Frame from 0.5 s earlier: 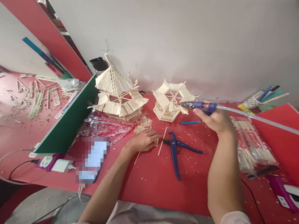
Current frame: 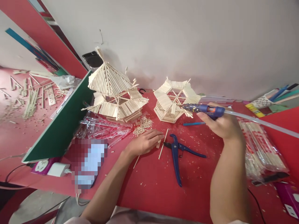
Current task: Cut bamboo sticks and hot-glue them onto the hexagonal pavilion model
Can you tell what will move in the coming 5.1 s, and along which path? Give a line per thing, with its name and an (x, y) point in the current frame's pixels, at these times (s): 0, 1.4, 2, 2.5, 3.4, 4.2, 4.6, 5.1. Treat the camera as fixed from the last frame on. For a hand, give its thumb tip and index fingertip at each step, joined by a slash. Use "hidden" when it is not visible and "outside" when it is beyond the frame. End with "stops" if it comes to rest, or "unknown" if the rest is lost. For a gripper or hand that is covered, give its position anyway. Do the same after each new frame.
short bamboo stick: (160, 142) (150, 131) (155, 129) (158, 131) (159, 130) (159, 130) (160, 131) (173, 123)
left hand: (158, 143)/(165, 138) (152, 131)/(155, 128) (152, 132)/(154, 132) (153, 133)/(157, 132) (152, 133)/(158, 131) (153, 133)/(155, 133) (155, 134)/(156, 134) (170, 126)/(172, 126)
right hand: (198, 112)/(203, 115) (198, 110)/(207, 115) (196, 109)/(203, 113) (197, 108)/(202, 113) (199, 109)/(204, 114) (197, 111)/(197, 114) (198, 112)/(196, 114) (199, 113)/(199, 115)

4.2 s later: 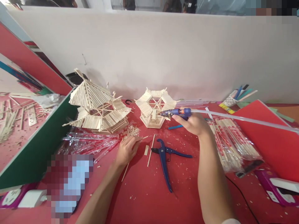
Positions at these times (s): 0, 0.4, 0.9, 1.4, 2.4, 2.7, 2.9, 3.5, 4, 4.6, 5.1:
blue hot glue gun: (179, 113) (180, 113) (180, 113) (183, 112) (185, 111) (184, 110) (184, 110) (182, 111) stops
short bamboo stick: (145, 138) (145, 138) (153, 129) (155, 125) (158, 116) (159, 116) (160, 116) (159, 114) stops
left hand: (139, 141)/(142, 141) (141, 141)/(142, 141) (150, 131)/(151, 131) (157, 115)/(159, 116) (155, 119)/(158, 119) (156, 119)/(157, 122) (156, 119)/(156, 123) (154, 118)/(157, 118) (154, 118)/(156, 119) (153, 118)/(153, 113) (153, 118)/(153, 112)

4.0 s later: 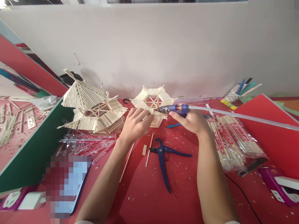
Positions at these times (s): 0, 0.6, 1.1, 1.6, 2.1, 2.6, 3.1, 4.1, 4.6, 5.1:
left hand: (151, 118)/(153, 119) (149, 118)/(149, 112) (149, 118)/(149, 112) (151, 118)/(151, 112) (146, 119)/(153, 117) (148, 119)/(153, 118) (148, 118)/(155, 118) (148, 118)/(153, 119) (147, 118)/(147, 113) (148, 119)/(150, 117)

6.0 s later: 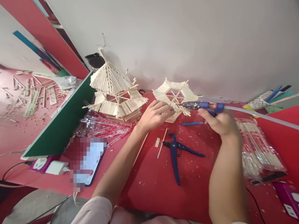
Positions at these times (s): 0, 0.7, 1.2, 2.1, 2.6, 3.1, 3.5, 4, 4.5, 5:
left hand: (168, 112)/(175, 113) (171, 114)/(177, 114) (172, 114)/(177, 114) (161, 135)/(162, 138) (162, 136)/(162, 137) (162, 137)/(163, 139) (163, 139)/(164, 138) (167, 135)/(171, 136) (178, 134)/(181, 136) (183, 126)/(192, 127)
right hand: (198, 109)/(199, 112) (197, 109)/(199, 113) (199, 109)/(204, 115) stops

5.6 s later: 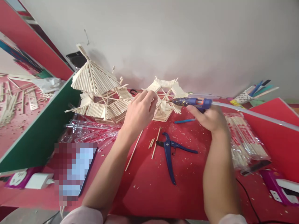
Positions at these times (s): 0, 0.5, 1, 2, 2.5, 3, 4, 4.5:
short bamboo stick: (157, 100) (161, 99) (164, 101) (165, 101) (167, 107) stops
left hand: (154, 99)/(157, 101) (156, 102)/(159, 101) (158, 105)/(161, 108) (157, 105)/(161, 108) (161, 109)/(165, 113) (161, 110)/(164, 113) (164, 108)/(163, 109) (164, 109)/(162, 110)

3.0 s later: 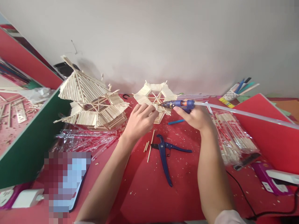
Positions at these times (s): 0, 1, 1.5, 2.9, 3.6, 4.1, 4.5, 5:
left hand: (152, 113)/(155, 117) (155, 111)/(154, 112) (155, 112)/(154, 114) (156, 113)/(157, 112) (156, 113)/(157, 111) (155, 113)/(156, 111) (155, 113)/(156, 111) (154, 113)/(155, 107)

